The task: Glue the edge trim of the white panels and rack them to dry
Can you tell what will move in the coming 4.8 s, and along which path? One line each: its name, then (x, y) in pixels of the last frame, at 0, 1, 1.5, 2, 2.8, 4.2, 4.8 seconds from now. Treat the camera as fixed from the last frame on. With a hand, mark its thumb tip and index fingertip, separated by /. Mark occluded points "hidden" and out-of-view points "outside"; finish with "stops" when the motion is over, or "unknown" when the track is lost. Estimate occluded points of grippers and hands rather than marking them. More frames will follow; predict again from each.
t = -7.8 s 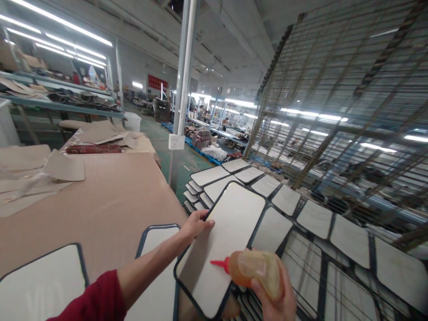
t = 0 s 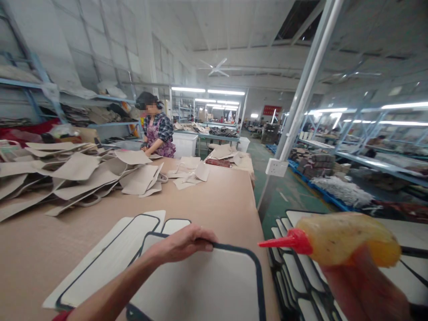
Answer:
glue squeeze bottle with red nozzle: (338, 240) (292, 246) (265, 249) (273, 259) (286, 274) (289, 296) (293, 304)
white panel with dark edge trim: (197, 287) (155, 246) (150, 249) (153, 243) (152, 246) (155, 237) (157, 232)
left hand: (212, 258)/(214, 263) (189, 245)/(187, 246) (185, 246)/(186, 247) (188, 234)/(187, 235) (190, 222)/(186, 225) (190, 210)/(186, 214) (188, 201)/(184, 206)

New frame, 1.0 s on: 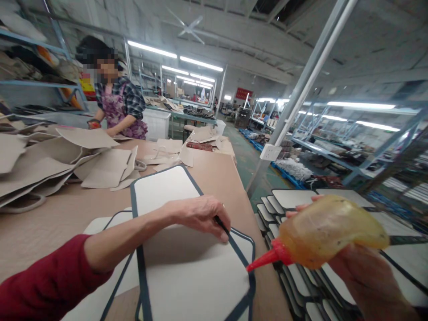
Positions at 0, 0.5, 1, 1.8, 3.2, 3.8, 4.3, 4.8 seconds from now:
glue squeeze bottle with red nozzle: (341, 230) (329, 239) (332, 245) (336, 254) (329, 269) (332, 274) (330, 261) (324, 235)
white panel with dark edge trim: (184, 254) (183, 261) (182, 252) (178, 255) (175, 242) (174, 235) (181, 252) (184, 259)
left hand: (227, 245)/(222, 245) (229, 248)/(223, 247) (225, 234)/(218, 233) (220, 219)/(210, 222) (213, 205)/(205, 209) (207, 195)/(198, 200) (206, 196)/(200, 203) (207, 200)/(196, 207)

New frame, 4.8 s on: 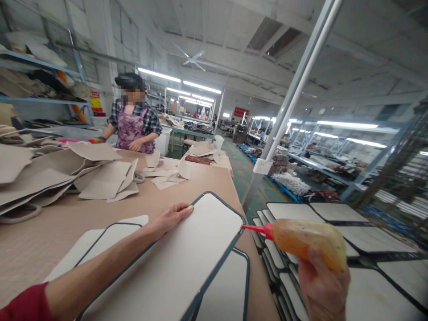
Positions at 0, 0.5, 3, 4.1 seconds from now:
glue squeeze bottle with red nozzle: (305, 242) (296, 247) (282, 285) (288, 289)
white panel with dark edge trim: (175, 266) (177, 267) (191, 249) (189, 223)
left hand: (200, 208)/(190, 216) (199, 207)/(193, 214) (195, 195)/(194, 199) (180, 190)/(180, 192)
right hand: (306, 242)/(320, 233) (299, 250)/(312, 237) (286, 294)/(289, 253) (285, 297)/(298, 268)

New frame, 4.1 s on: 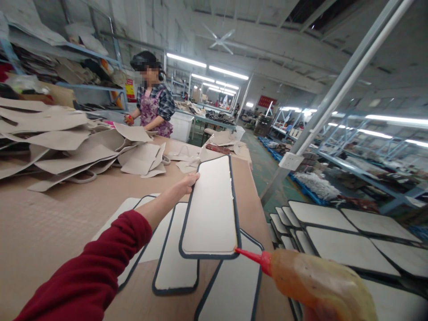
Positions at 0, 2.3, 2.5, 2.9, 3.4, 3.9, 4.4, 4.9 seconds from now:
glue squeeze bottle with red nozzle: (314, 284) (253, 237) (258, 237) (254, 248) (305, 262) (325, 242) (332, 250) (340, 260)
white panel with dark edge trim: (211, 205) (233, 209) (242, 210) (235, 218) (203, 215) (192, 224) stops
left hand: (205, 174)/(205, 176) (203, 216)/(208, 208) (207, 228)/(208, 224) (222, 203)/(229, 185) (206, 202)/(214, 193) (197, 207)/(207, 199) (196, 206)/(209, 199) (199, 203)/(210, 197)
right hand: (311, 290)/(328, 267) (267, 241)/(256, 230) (273, 242)/(261, 234) (270, 251)/(259, 241) (330, 262)/(316, 249) (336, 242)/(333, 228) (341, 251)/(342, 235) (342, 261)/(358, 253)

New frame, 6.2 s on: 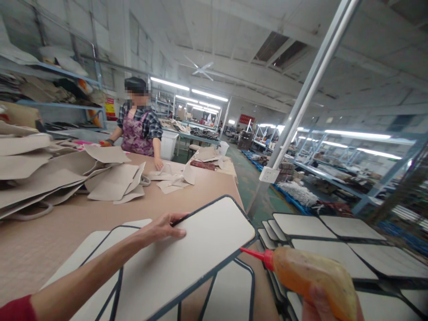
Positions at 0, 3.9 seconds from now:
white panel with dark edge trim: (179, 257) (191, 236)
left hand: (189, 236)/(198, 223) (189, 220)/(196, 208)

